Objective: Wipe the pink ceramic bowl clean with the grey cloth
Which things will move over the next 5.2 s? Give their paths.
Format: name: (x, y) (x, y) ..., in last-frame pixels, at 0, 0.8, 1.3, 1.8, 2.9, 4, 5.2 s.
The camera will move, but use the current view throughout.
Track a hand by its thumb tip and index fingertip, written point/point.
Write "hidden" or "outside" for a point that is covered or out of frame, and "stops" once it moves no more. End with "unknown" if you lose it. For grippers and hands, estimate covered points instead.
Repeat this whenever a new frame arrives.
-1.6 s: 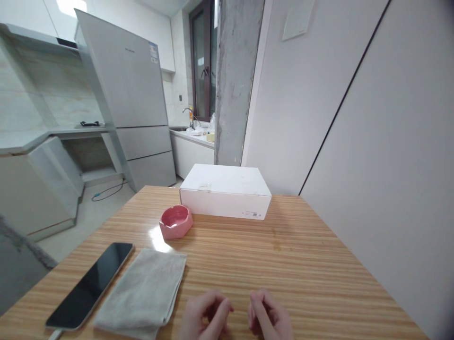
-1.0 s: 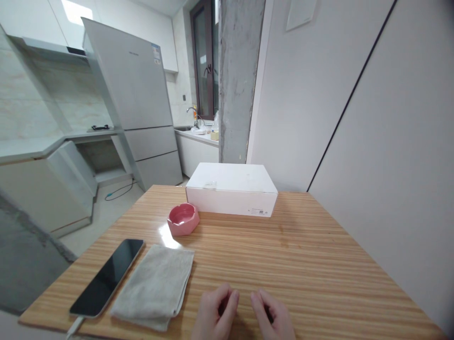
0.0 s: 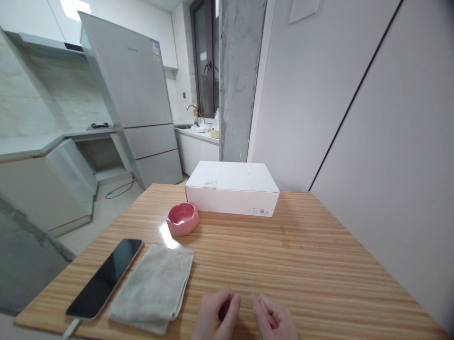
pink ceramic bowl: (183, 218) (183, 218) (183, 218) (183, 218) (184, 217) (238, 226) (238, 226)
grey cloth: (155, 286) (155, 286) (155, 286) (155, 286) (155, 286) (155, 286) (253, 293)
left hand: (239, 294)/(229, 320) (239, 297)/(229, 322) (239, 295)/(232, 321) (239, 298)/(233, 325) (191, 223)/(179, 206) (226, 260)/(219, 220) (270, 326)/(284, 303)
right hand: (252, 296)/(269, 324) (249, 298)/(268, 324) (248, 298)/(269, 326) (250, 299)/(269, 327) (251, 298)/(269, 326) (256, 297)/(275, 324) (316, 319)/outside

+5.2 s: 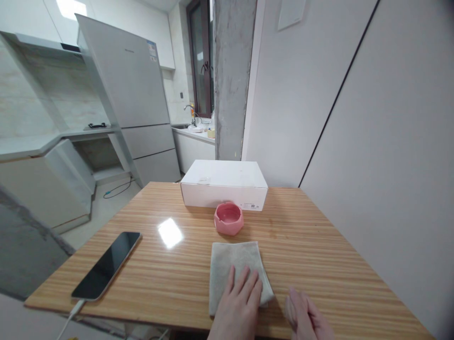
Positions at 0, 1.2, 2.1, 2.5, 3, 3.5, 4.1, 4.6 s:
pink ceramic bowl: (229, 218) (230, 218) (233, 238) (223, 237) (227, 218) (212, 246) (223, 226) (217, 240)
grey cloth: (237, 271) (275, 229) (240, 208) (226, 212) (234, 209) (217, 231) (222, 224) (222, 229)
left hand: (254, 304)/(267, 284) (236, 228)/(225, 201) (226, 210)/(238, 216) (227, 209)/(236, 216) (232, 219)/(231, 208) (225, 214)/(230, 230) (223, 212)/(232, 219) (225, 214)/(234, 224)
right hand: (292, 293)/(300, 321) (279, 220)/(275, 218) (253, 226)/(241, 218) (237, 249)/(227, 229) (237, 237)/(228, 217) (223, 263)/(212, 241) (232, 248)/(221, 229) (230, 255)/(218, 241)

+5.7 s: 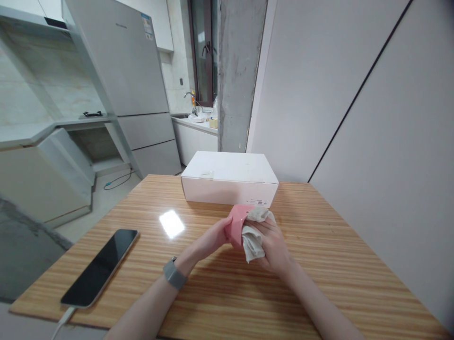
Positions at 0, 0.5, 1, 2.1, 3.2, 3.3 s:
pink ceramic bowl: (237, 225) (228, 240) hidden (224, 248) (233, 224) (231, 225)
grey cloth: (255, 234) (246, 248) (257, 237) (241, 253) (249, 235) (248, 237)
right hand: (248, 246)/(237, 230) (240, 259)/(228, 242) (251, 248)/(240, 239) (236, 267)/(224, 248) (243, 244)/(234, 226) (242, 247)/(232, 227)

